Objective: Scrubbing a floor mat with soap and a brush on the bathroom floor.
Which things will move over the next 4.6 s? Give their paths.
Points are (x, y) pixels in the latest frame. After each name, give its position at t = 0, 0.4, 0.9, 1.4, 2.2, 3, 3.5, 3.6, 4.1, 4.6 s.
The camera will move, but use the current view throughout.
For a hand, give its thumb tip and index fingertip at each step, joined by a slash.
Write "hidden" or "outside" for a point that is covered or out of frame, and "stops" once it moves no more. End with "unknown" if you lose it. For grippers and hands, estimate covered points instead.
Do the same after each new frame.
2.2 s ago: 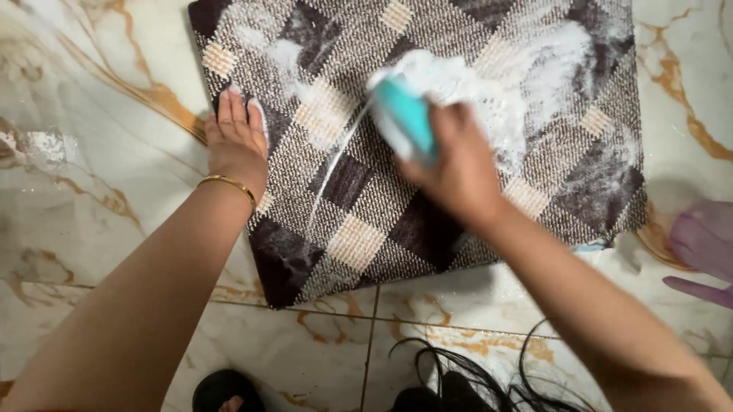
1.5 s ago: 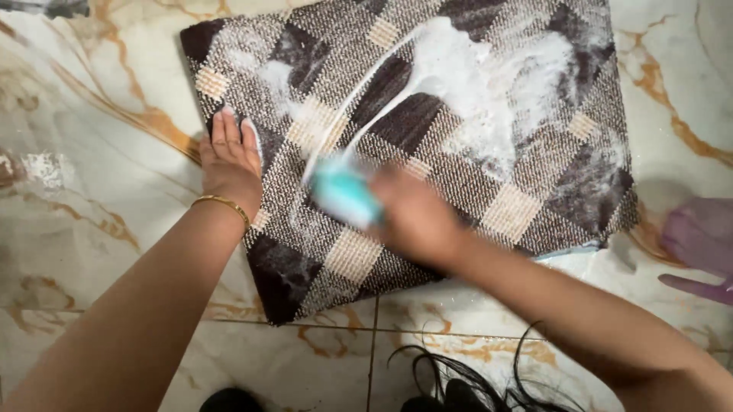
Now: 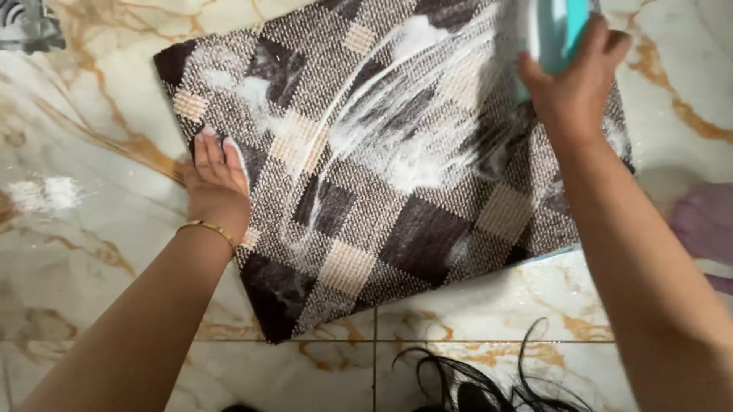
teal and white scrub brush: (554, 32) (423, 79) (352, 95) (354, 162) (517, 193) (513, 267) (499, 181) (387, 230) (496, 203) (520, 193)
left hand: (229, 187)/(224, 143) (233, 209)/(225, 147) (228, 195)/(221, 151) (226, 208)/(217, 147) (239, 229)/(223, 146) outside/(150, 385) (271, 355)/(284, 326) (275, 366)/(291, 336) (276, 359)/(293, 330) (272, 359)/(290, 331)
right hand: (510, 69)/(566, 25) (440, 107)/(449, 48) (381, 122)/(390, 84) (391, 187)/(394, 155) (505, 229)/(540, 198) (517, 297)/(535, 259) (466, 205)/(522, 194) (391, 262)/(406, 239) (465, 230)/(511, 216) (486, 224)/(529, 199)

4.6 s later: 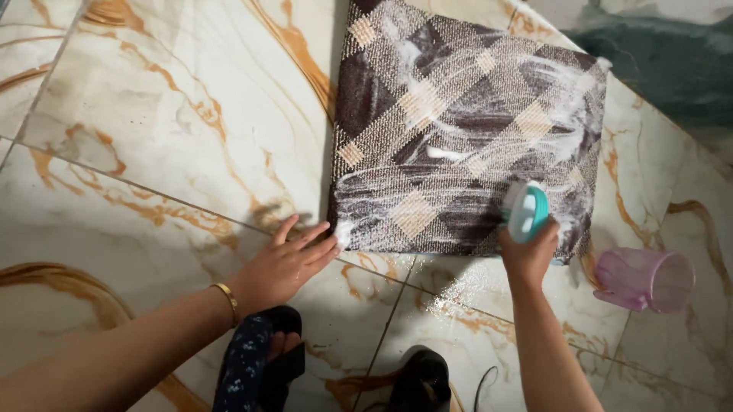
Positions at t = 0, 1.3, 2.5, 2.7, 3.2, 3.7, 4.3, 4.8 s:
teal and white scrub brush: (526, 212) (429, 223) (402, 247) (406, 244) (400, 239) (399, 232) (463, 202) (460, 199)
left hand: (307, 267)/(338, 246) (307, 267)/(339, 247) (385, 194)/(368, 192) (373, 197)/(359, 194) (349, 200)/(343, 201) (332, 182)/(323, 182) (200, 65)/(188, 68) outside
right hand: (494, 227)/(529, 218) (455, 237)/(417, 222) (438, 252)/(385, 242) (441, 251)/(391, 236) (435, 246)/(389, 230) (429, 241)/(385, 224) (486, 216)/(451, 201) (484, 210)/(455, 192)

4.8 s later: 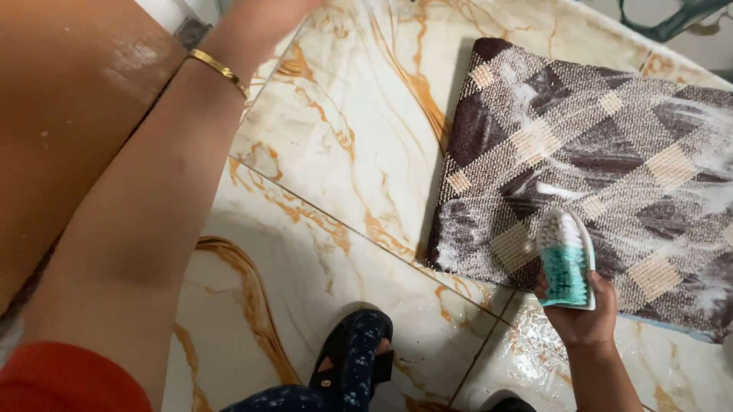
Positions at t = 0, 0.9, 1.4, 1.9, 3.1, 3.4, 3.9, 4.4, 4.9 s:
teal and white scrub brush: (565, 260) (550, 255) (551, 255) (555, 252) (564, 264) (571, 256) (634, 284) (687, 307) (631, 283)
left hand: (333, 2)/(323, 3) (328, 26)/(310, 32) outside/(287, 9) (291, 51)/(301, 35) (278, 92)/(284, 85) (288, 28)/(296, 18) (347, 147)/(353, 134) (375, 216)/(384, 202) (376, 219)/(382, 208)
right hand: (594, 274)/(559, 253) (575, 269)/(546, 250) (576, 269)/(546, 253) (579, 266)/(551, 251) (586, 277)/(567, 255) (593, 271)/(578, 247) (588, 281)/(633, 290) (638, 309)/(695, 316) (593, 300)/(644, 293)

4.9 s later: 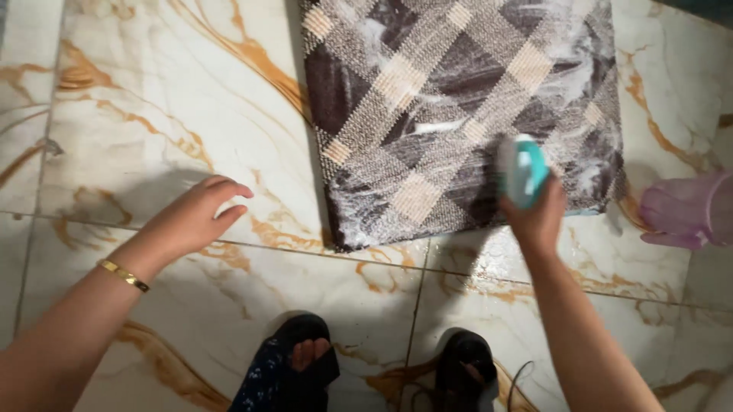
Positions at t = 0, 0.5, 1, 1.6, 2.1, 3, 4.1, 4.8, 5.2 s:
teal and white scrub brush: (521, 172) (353, 218) (432, 136) (535, 151) (613, 162) (436, 95) (490, 104) (493, 16) (416, 142)
left hand: (245, 209)/(250, 194) (330, 275)/(342, 252) (333, 267)/(345, 248) (331, 265)/(347, 248) (313, 216)/(332, 177) (322, 212)/(334, 176) (312, 200)/(339, 172) (315, 203)/(341, 172) (307, 208)/(328, 177)
right hand: (495, 200)/(533, 177) (355, 248)/(365, 199) (421, 168)/(453, 126) (503, 167)/(549, 155) (574, 169)/(615, 165) (427, 135)/(465, 94) (490, 134)/(511, 108) (475, 54)/(516, 10) (436, 146)/(432, 125)

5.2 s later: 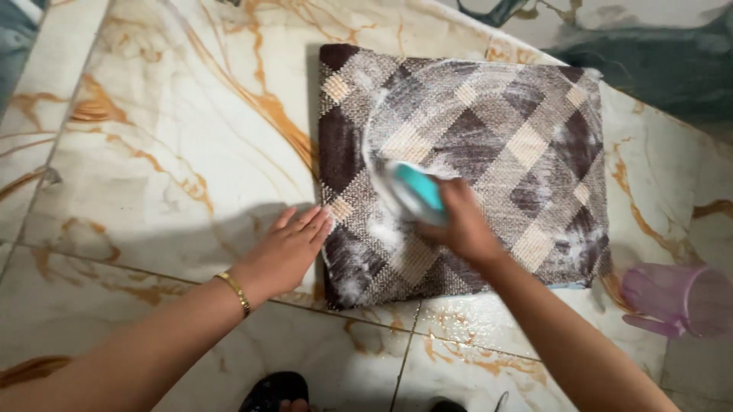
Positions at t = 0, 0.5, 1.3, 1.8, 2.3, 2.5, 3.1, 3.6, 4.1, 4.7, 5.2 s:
teal and white scrub brush: (415, 192) (355, 194) (488, 200) (345, 83) (371, 224) (338, 62) (368, 175) (407, 245) (364, 249) (399, 236) (516, 198)
left hand: (302, 248)/(326, 218) (300, 253)/(322, 224) (304, 263)/(325, 236) (310, 290)/(326, 260) (311, 292)/(328, 263) (308, 291)/(326, 263) (313, 290)/(331, 261) (313, 288)/(334, 261) (309, 291)/(333, 263) (301, 292)/(331, 264) (298, 291)/(333, 264)
right hand: (435, 200)/(431, 178) (376, 221)/(380, 195) (454, 222)/(493, 203) (341, 127)/(368, 81) (369, 240)/(389, 201) (325, 100)/(362, 61) (367, 201)/(384, 165) (435, 257)/(423, 219) (379, 269)/(401, 246) (408, 260)/(433, 242) (488, 209)/(523, 210)

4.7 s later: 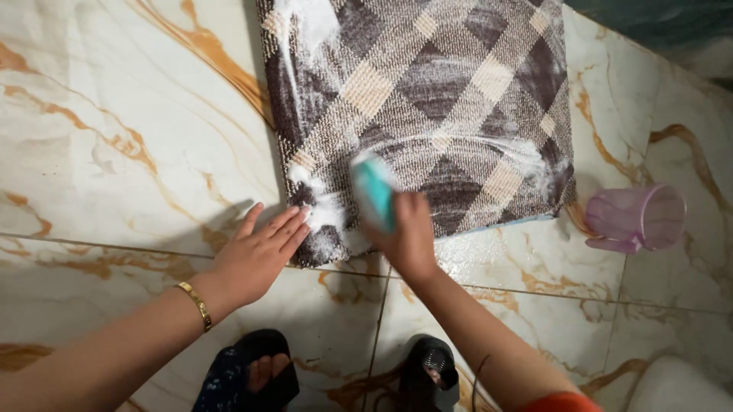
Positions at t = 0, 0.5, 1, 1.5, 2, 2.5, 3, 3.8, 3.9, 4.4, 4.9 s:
teal and white scrub brush: (374, 192) (490, 147) (546, 169) (471, 181) (463, 139) (450, 107) (559, 183) (553, 178) (517, 152) (547, 169) (538, 162)
right hand: (385, 216)/(409, 196) (463, 160)/(497, 159) (511, 178)/(548, 175) (466, 211)/(491, 193) (451, 162)/(486, 145) (430, 133)/(464, 116) (530, 182)/(564, 181) (525, 179)/(563, 183) (489, 166)/(526, 161) (523, 174)/(558, 179) (515, 169)/(547, 175)

